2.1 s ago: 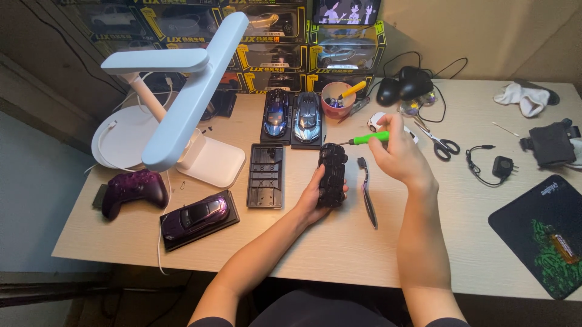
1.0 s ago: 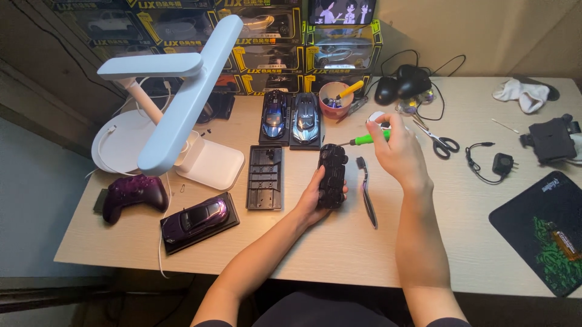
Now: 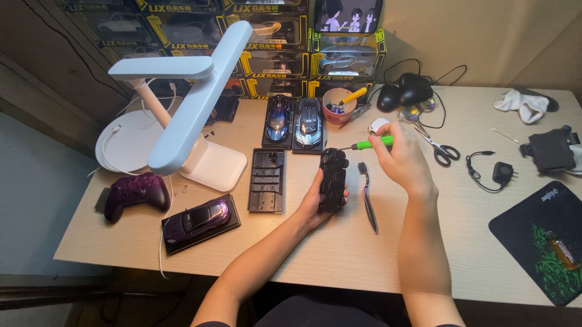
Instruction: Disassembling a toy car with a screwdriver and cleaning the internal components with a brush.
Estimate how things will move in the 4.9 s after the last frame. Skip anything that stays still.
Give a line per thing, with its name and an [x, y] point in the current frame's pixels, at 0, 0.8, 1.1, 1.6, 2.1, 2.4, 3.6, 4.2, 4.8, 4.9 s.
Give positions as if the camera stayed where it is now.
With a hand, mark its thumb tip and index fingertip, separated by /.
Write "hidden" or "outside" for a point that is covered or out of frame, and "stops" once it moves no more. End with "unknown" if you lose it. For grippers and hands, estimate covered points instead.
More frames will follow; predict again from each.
green-handled screwdriver: [367, 144] [352, 163] [349, 163] [345, 166] [350, 171] [352, 176] [363, 172] [365, 173] [369, 170] [369, 171]
black toy car body shell: [326, 177] [309, 163] [317, 163] [313, 162] [324, 170] [331, 178] [333, 174] [330, 171] stops
toy car chassis with wheels: [334, 180] [320, 165] [329, 165] [324, 165] hidden hidden hidden [346, 176] stops
left hand: [321, 169]/[339, 179] [318, 159]/[311, 147] [328, 175]/[309, 145] [320, 176]/[304, 145] [328, 185]/[311, 159] [333, 195]/[319, 168] [337, 191]/[319, 165] [337, 186]/[316, 160] stops
right hand: [374, 139]/[379, 136] [344, 158]/[332, 138] [345, 157]/[328, 138] [339, 142]/[323, 145] [332, 154]/[331, 156] [336, 160]/[335, 163] [337, 167]/[336, 161] [345, 167]/[341, 160] [351, 162]/[351, 156] [349, 161]/[350, 155]

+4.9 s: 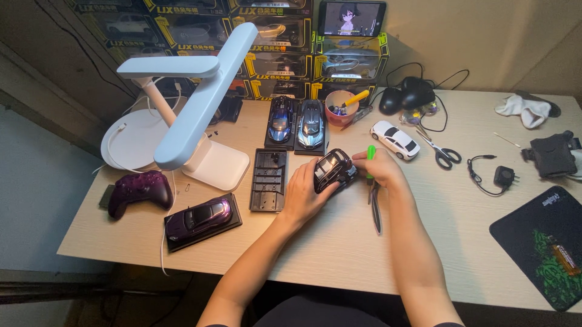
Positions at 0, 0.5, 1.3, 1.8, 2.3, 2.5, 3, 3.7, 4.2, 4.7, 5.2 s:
green-handled screwdriver: [370, 173] [371, 169] [386, 148] [280, 184] [256, 186] [259, 182] [434, 141] [415, 183] [410, 178] [414, 179] [417, 183]
black toy car body shell: [331, 170] [332, 171] [335, 174] [361, 196] [354, 197] [353, 196] [355, 203] [359, 206] [388, 199] [380, 206] [380, 206]
toy car chassis with wheels: [349, 174] [350, 174] [337, 173] [337, 173] [337, 173] [337, 173] [337, 173] [337, 173] [337, 173] [342, 175] [332, 180]
left hand: [337, 184]/[317, 157] [338, 185]/[318, 159] [341, 190]/[324, 161] [342, 203]/[342, 193] [340, 210]/[334, 193] [342, 211]/[334, 191] [358, 218]/[350, 187] [361, 224]/[350, 192] [394, 216]/[382, 185] [347, 189]/[337, 162] [335, 195]/[320, 176]
right hand: [350, 163]/[351, 156] [351, 164]/[357, 154] [368, 157]/[368, 145] [289, 190]/[279, 185] [270, 189]/[261, 186] [272, 185]/[264, 181] [427, 145]/[428, 140] [405, 174]/[420, 161] [404, 183]/[415, 177] [400, 169]/[403, 169] [344, 189]/[341, 172]

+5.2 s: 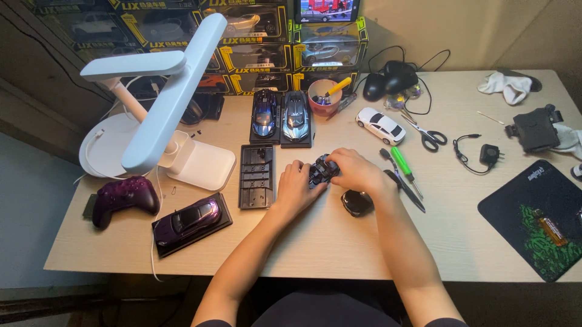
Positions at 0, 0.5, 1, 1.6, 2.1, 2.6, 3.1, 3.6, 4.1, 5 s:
toy car chassis with wheels: [319, 173] [312, 178] [316, 178] [316, 180] [317, 179] [318, 181] [317, 183] [317, 184] stops
black toy car seat insert: [325, 167] [318, 173] [319, 173] [320, 174] [322, 172] [324, 174] [323, 176] [321, 178] hidden hidden
left hand: [324, 187]/[308, 169] [317, 189]/[304, 173] [326, 192]/[303, 173] [326, 193]/[305, 174] [325, 193]/[303, 174] [323, 195]/[303, 176] [322, 198]/[303, 178] [322, 197]/[303, 179] [322, 197]/[303, 178] [324, 202]/[307, 177]
right hand: [332, 180]/[328, 164] [331, 185]/[318, 163] [331, 185]/[318, 167] [332, 183]/[318, 167] [329, 183]/[317, 164] [334, 185]/[324, 171] [330, 189]/[320, 172] [335, 190]/[319, 170] [337, 187]/[324, 176] [325, 192]/[321, 175]

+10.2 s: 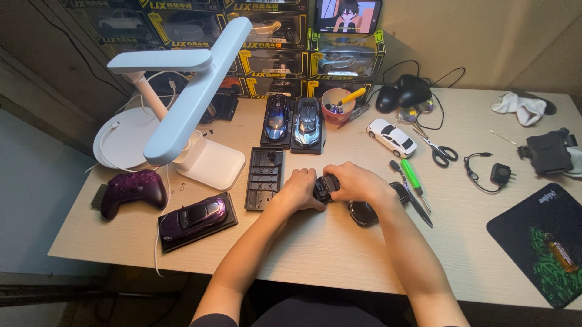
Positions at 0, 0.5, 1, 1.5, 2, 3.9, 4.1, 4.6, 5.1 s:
toy car chassis with wheels: [321, 193] [322, 191] [320, 190] [314, 172] [315, 166] [297, 160] [290, 155] [264, 148] [280, 155]
black toy car seat insert: [329, 183] [347, 167] [355, 160] [350, 162] stops
left hand: [322, 211]/[312, 184] [321, 212]/[311, 181] [315, 209]/[310, 181] [335, 176]/[323, 166] [314, 152]/[319, 155] [266, 148]/[303, 142] [256, 145]/[296, 137] [238, 140]/[265, 131] [258, 143]/[285, 139]
right hand: [335, 194]/[327, 178] [357, 175]/[359, 155] [362, 173]/[372, 160] [362, 167]/[376, 145] [454, 158]/[454, 157] outside outside [442, 205]/[441, 202] [412, 202]/[418, 199]

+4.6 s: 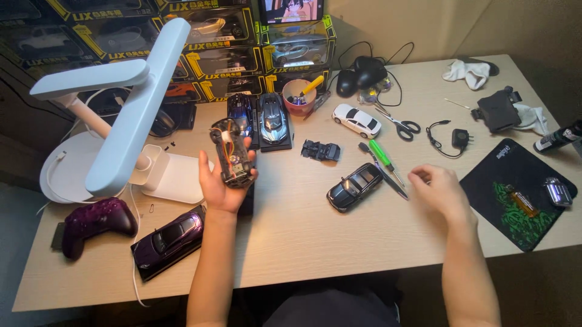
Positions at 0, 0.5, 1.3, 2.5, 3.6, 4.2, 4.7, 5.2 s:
toy car chassis with wheels: [232, 153] [250, 158] [273, 166] [266, 164] [270, 165] stops
purple and grey toothbrush: [383, 172] [382, 170] [324, 152] [314, 172] [316, 155] [315, 155] [314, 172] [316, 166]
left hand: [203, 150]/[230, 136] [225, 150]/[252, 140] [252, 156]/[274, 148] [238, 154]/[268, 146] [242, 155]/[271, 146] [241, 155]/[271, 146] [241, 154]/[272, 146] [240, 156]/[274, 149]
right hand: [415, 178]/[413, 175] [388, 180]/[393, 176] [337, 157]/[316, 146] [330, 174]/[304, 172] [329, 165]/[305, 160] [328, 166]/[304, 160] [327, 173]/[302, 171] [328, 172]/[304, 168]

